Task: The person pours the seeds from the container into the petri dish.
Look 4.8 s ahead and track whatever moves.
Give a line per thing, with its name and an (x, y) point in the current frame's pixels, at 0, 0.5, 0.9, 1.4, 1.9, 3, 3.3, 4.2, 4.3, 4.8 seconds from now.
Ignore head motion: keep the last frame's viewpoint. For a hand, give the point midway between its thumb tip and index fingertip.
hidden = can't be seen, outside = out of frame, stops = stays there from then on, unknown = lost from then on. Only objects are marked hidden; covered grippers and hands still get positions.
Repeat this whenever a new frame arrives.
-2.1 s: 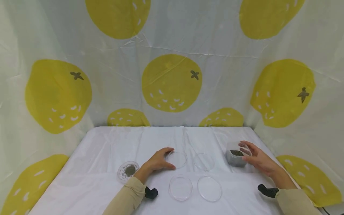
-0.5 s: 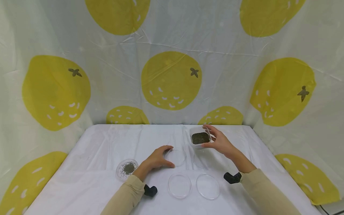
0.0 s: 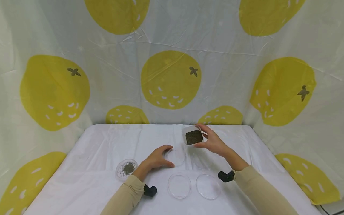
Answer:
clear square seed container: (193, 136) (189, 139) (186, 139) (184, 141) (183, 142) (181, 143) (181, 143) (181, 142) (182, 142) (182, 139)
right hand: (198, 135) (193, 138) (190, 139) (188, 141) (186, 142) (185, 143) (184, 143) (185, 143) (185, 142) (186, 138)

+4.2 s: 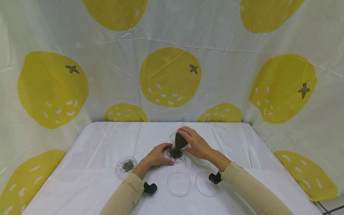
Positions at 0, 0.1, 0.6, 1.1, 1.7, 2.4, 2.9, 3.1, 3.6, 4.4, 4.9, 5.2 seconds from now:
clear square seed container: (181, 140) (181, 140) (182, 136) (182, 134) (184, 135) (190, 133) (200, 133) (205, 133) (219, 136) (234, 148) stops
right hand: (184, 141) (185, 140) (186, 136) (187, 133) (189, 130) (197, 127) (207, 128) (213, 129) (226, 132) (242, 142) (243, 144) (244, 139)

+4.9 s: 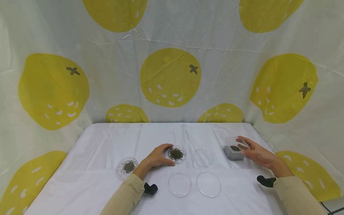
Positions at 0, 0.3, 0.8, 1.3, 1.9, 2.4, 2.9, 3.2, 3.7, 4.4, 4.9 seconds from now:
clear round petri dish lid: (203, 158) (203, 158) (203, 158) (203, 158) (203, 158) (203, 158) (203, 158) (204, 157) (203, 157) (197, 154) (194, 150)
right hand: (244, 145) (245, 140) (241, 128) (225, 127) (215, 133) (209, 143) (208, 152) (208, 156) (207, 158) (199, 153) (197, 147)

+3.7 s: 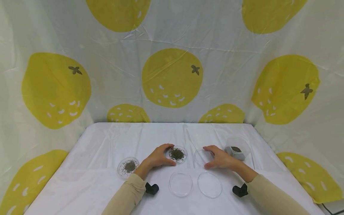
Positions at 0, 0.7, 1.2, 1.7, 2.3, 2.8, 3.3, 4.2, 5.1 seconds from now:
clear round petri dish lid: (204, 158) (198, 155) (195, 150) (192, 149) (188, 150) (184, 152) (183, 153) (177, 153) (177, 154)
right hand: (208, 158) (200, 153) (198, 148) (195, 147) (191, 150) (188, 154) (187, 153) (181, 154) (183, 152)

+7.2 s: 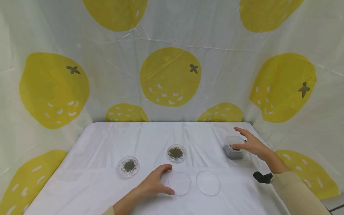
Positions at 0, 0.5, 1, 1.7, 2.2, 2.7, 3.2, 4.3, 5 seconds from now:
clear square seed container: (234, 148) (234, 148) (235, 148) (223, 144) (208, 146) (199, 151) (193, 159) (188, 163) (185, 164)
right hand: (237, 137) (241, 143) (242, 145) (229, 140) (213, 143) (203, 149) (195, 158) (189, 167) (187, 169)

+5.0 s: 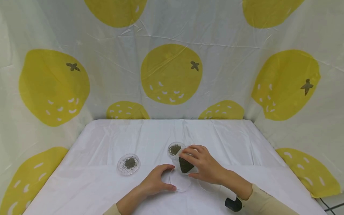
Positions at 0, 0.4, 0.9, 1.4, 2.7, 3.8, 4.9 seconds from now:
clear square seed container: (186, 162) (186, 162) (185, 162) (185, 162) (186, 157) (206, 144) (230, 146)
right hand: (188, 167) (187, 168) (187, 169) (187, 168) (189, 157) (212, 139) (237, 142)

